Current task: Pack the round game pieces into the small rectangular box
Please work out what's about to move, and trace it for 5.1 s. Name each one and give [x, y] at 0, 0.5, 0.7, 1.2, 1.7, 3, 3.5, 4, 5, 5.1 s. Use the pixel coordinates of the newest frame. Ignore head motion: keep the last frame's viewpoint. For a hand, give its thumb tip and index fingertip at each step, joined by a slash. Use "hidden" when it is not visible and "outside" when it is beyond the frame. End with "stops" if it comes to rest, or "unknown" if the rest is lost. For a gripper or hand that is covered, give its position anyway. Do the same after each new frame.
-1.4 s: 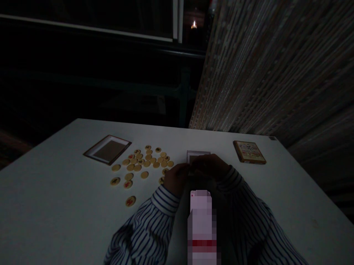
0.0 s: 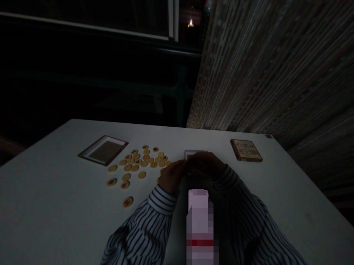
left hand: [186, 164]/[186, 162] [186, 164]/[186, 162] [186, 164]/[186, 161] [186, 164]/[186, 161] [185, 164]/[185, 162] [184, 172]/[185, 166] stops
right hand: [191, 164]/[188, 162] [189, 166]/[186, 162] [189, 167]/[186, 162] [188, 167]/[186, 163] [188, 167]/[187, 165] [190, 168]/[190, 167] [189, 169]/[190, 168] [190, 168]/[192, 167] [190, 169]/[191, 171] [191, 169]/[191, 171]

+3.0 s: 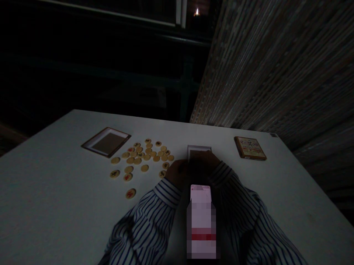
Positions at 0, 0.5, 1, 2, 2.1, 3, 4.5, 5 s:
left hand: [187, 167]/[188, 161] [188, 167]/[188, 163] [188, 168]/[189, 163] [188, 167]/[188, 163] [188, 168]/[188, 163] [170, 176]/[171, 170] [127, 161]/[131, 156] [126, 164]/[132, 160]
right hand: [193, 163]/[192, 163] [191, 164]/[193, 164] [192, 163]/[194, 163] [193, 165]/[193, 166] [193, 164]/[193, 166] [194, 163]/[197, 161] [152, 174]/[151, 170] [142, 175]/[146, 173]

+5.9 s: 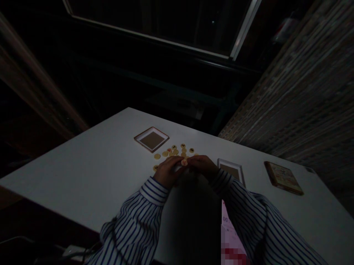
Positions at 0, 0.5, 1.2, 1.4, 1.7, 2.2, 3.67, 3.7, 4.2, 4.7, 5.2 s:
round wooden piece with red character: [185, 163] [182, 169] [181, 170] hidden hidden hidden [181, 170] stops
left hand: [185, 167]/[185, 159] [184, 168]/[183, 166] [182, 173]/[180, 167] [185, 168]/[184, 163] [195, 157]/[195, 155] [202, 165]/[203, 160] [182, 156]/[180, 151] [181, 155]/[179, 150] [174, 155]/[176, 152] [173, 159]/[175, 155] [173, 159]/[175, 155]
right hand: [186, 161]/[185, 165] [201, 157]/[198, 159] [205, 170]/[201, 165] [204, 171]/[199, 165] [203, 169]/[200, 166] [207, 160]/[204, 161] [205, 168]/[202, 167] [205, 168]/[202, 167] [202, 166]/[200, 162] [182, 162]/[183, 159] [181, 165]/[182, 160]

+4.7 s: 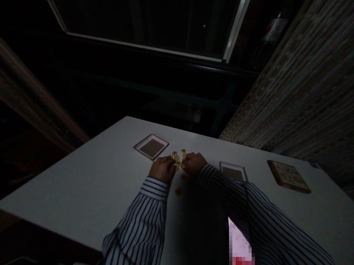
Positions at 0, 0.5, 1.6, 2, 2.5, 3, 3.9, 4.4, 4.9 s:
left hand: [174, 166]/[176, 162] [174, 166]/[176, 162] [183, 167]/[182, 161] [178, 166]/[179, 159] [174, 163]/[175, 158] [175, 165]/[176, 161] [181, 168]/[182, 165] [183, 170]/[185, 164] [192, 171]/[192, 164]
right hand: [184, 169]/[185, 165] [182, 171]/[184, 166] [181, 163]/[181, 163] [185, 163]/[182, 162] [184, 168]/[181, 166] [183, 168]/[182, 166] [191, 171]/[191, 169] [191, 170]/[189, 167] unknown

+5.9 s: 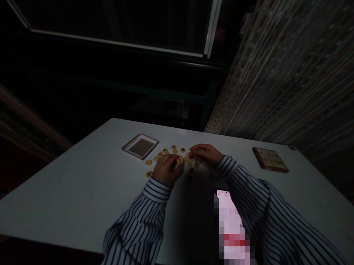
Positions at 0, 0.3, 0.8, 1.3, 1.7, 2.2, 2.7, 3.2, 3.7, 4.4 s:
round wooden piece with red character: [180, 160] [181, 160] [191, 163] [207, 169] [217, 162] hidden hidden hidden hidden hidden
left hand: [180, 163]/[180, 157] [182, 164]/[181, 157] [192, 167]/[192, 160] [208, 169]/[207, 165] [219, 164]/[217, 159] [224, 169]/[222, 165] [220, 168]/[217, 161] [217, 167]/[215, 161] [216, 163]/[218, 161] [213, 162]/[215, 162]
right hand: [192, 152]/[190, 151] [201, 149]/[198, 148] [211, 156]/[207, 154] [226, 158]/[220, 154] [231, 160]/[225, 155] [236, 157]/[229, 152] [222, 161]/[220, 161] [219, 163]/[218, 163] [220, 165]/[217, 162] [217, 166]/[215, 164]

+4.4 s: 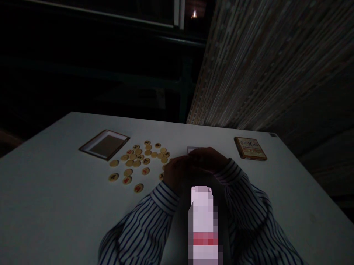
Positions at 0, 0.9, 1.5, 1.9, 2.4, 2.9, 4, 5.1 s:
left hand: [186, 159]/[189, 159] [186, 163]/[188, 159] [187, 163]/[189, 159] [187, 163]/[189, 160] [187, 163]/[189, 159] [186, 163]/[187, 159] [142, 167]/[143, 164] [146, 171]/[146, 165]
right hand: [190, 164]/[189, 160] [192, 161]/[193, 160] [192, 161]/[193, 161] [193, 163]/[193, 163] [193, 163]/[192, 162] [193, 160]/[194, 160] [180, 158]/[181, 161] [171, 168]/[170, 165]

